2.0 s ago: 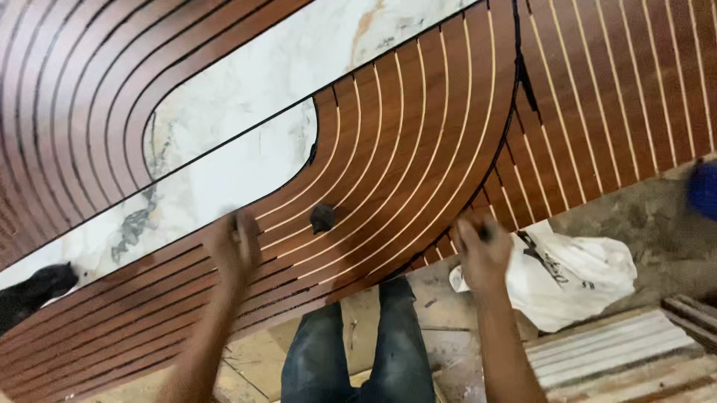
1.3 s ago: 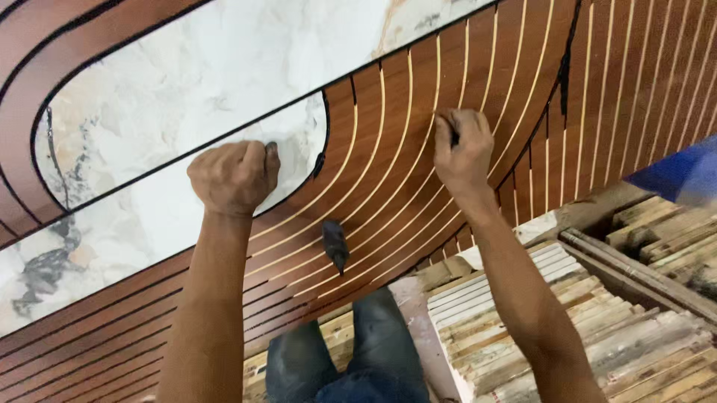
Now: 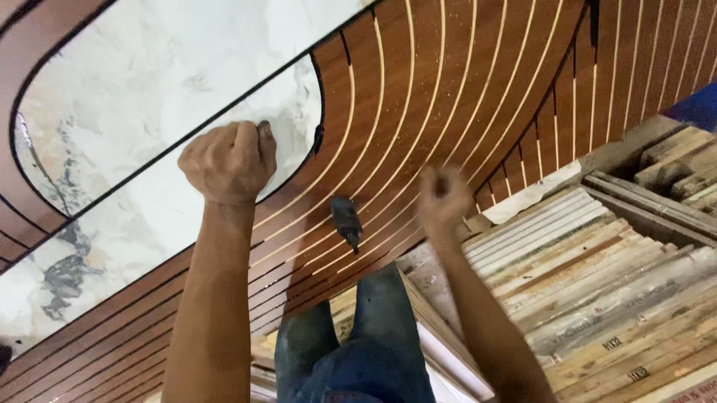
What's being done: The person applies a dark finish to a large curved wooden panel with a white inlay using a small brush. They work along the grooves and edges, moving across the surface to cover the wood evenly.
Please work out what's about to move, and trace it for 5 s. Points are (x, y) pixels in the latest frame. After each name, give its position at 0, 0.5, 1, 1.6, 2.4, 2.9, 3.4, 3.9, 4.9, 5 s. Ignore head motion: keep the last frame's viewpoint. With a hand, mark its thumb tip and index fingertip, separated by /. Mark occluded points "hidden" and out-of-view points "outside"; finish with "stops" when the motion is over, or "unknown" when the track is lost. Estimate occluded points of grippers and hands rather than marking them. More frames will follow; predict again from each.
small brown scraper piece: (440, 184) (492, 62) (489, 44) outside (514, 72) (511, 71) (444, 209) (468, 179) (525, 106) (512, 139)
left hand: (258, 111)/(248, 153) (256, 110)/(243, 156) (258, 109)/(243, 153) (252, 109)/(241, 155) (251, 113)/(238, 155) (249, 113)/(239, 154) (248, 118)/(240, 157) (246, 117)/(236, 157) (238, 121)/(232, 164) (239, 122)/(231, 163)
right hand: (426, 168)/(427, 171) (474, 52)/(479, 64) (475, 31)/(479, 26) outside/(519, 2) (500, 61)/(509, 62) (494, 74)/(499, 81) (433, 196)/(433, 199) (517, 55)/(513, 65) (516, 106)/(513, 117) (505, 137)/(508, 141)

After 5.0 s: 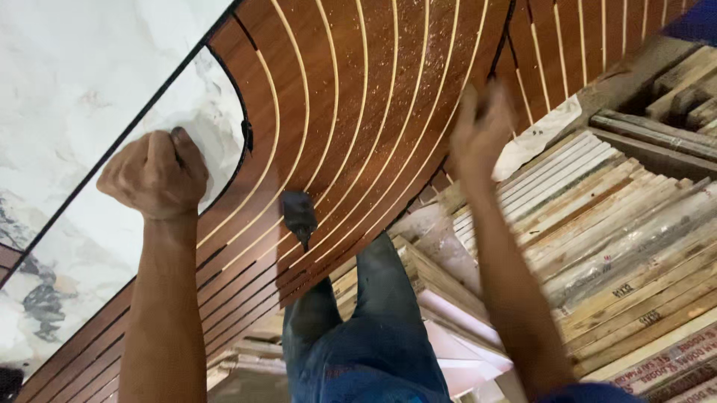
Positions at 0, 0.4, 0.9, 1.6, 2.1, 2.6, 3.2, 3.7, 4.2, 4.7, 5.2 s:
small brown scraper piece: (482, 92) (478, 91) (427, 92) (342, 94) (355, 102) (380, 94) (307, 4) (312, 110) (369, 157) (466, 120) hidden
left hand: (166, 125)/(168, 171) (171, 120)/(171, 169) (164, 118)/(171, 156) (178, 109)/(175, 151) (186, 107)/(180, 148) (184, 108)/(182, 148) (190, 108)/(184, 145) (183, 106)/(188, 148) (181, 108)/(180, 152) (169, 129)/(170, 155) (227, 2)/(220, 34)
right hand: (471, 91)/(479, 95) (469, 83)/(466, 86) outside (325, 69)/(332, 80) (342, 95)/(350, 105) (357, 77)/(361, 92) (304, 35)/(313, 42) (291, 99)/(302, 110) (365, 123)/(366, 132) (445, 114)/(447, 116) (466, 294)/(467, 294)

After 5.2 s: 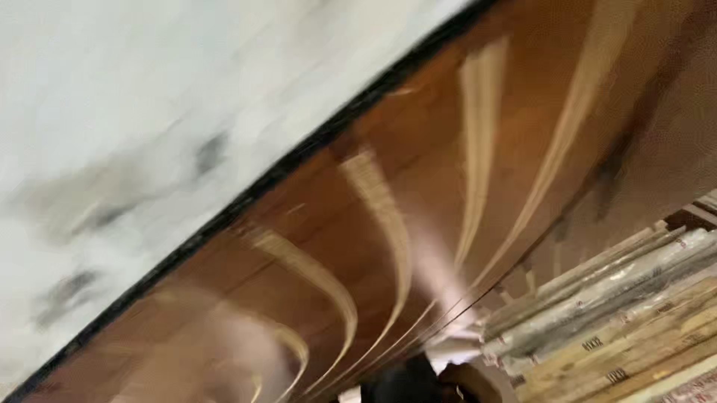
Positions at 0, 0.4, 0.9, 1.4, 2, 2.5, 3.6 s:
small black squeeze bottle with nozzle: outside outside outside (267, 385) (231, 259) (257, 334) (217, 393)
left hand: (94, 278)/(91, 309) outside (5, 361)/(31, 384) (64, 389)/outside (110, 300)/(94, 330) (121, 300)/(106, 328) (129, 308)/(108, 328)
right hand: (443, 382)/(444, 379) (447, 325)/(463, 309) (370, 362)/(387, 332) (256, 338)/(267, 320) (262, 220)/(279, 185) (265, 297)/(286, 277) (208, 387)/(223, 367)

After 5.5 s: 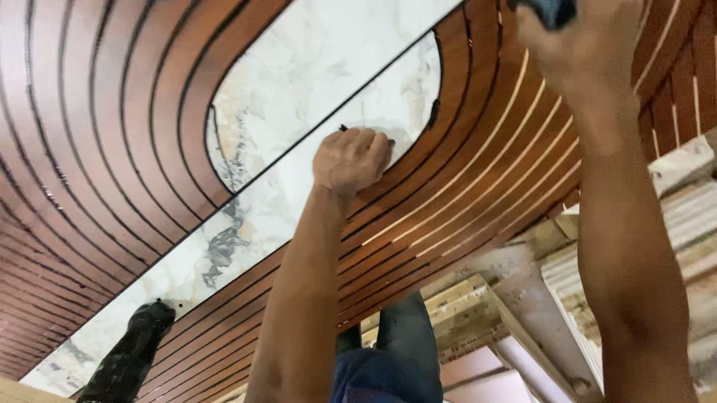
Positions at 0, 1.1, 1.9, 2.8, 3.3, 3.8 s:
small black squeeze bottle with nozzle: (547, 9) outside (383, 273) (568, 96) (593, 64) (621, 27)
right hand: (536, 22)/(541, 9) (565, 19)/(576, 2) (379, 271)/(392, 267) (564, 100)/(570, 90) unknown

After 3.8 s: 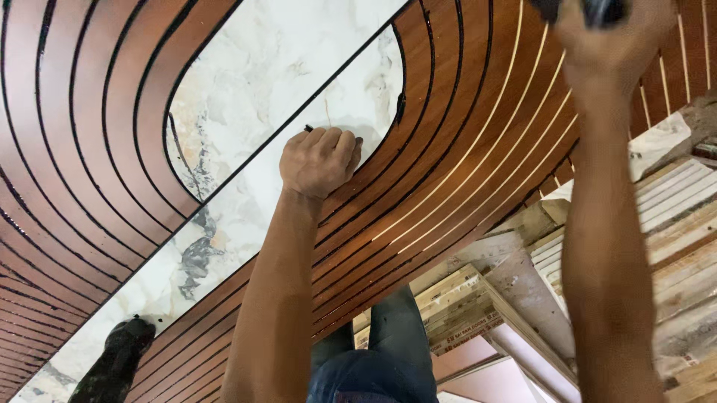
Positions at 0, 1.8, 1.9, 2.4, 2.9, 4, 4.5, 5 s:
small black squeeze bottle with nozzle: (583, 9) (564, 64) (525, 150) (436, 272) (430, 260) hidden hidden hidden
right hand: (574, 6)/outside (550, 56)/(596, 29) (512, 143)/(535, 139) (435, 267)/(447, 259) (427, 259)/(441, 250) unknown

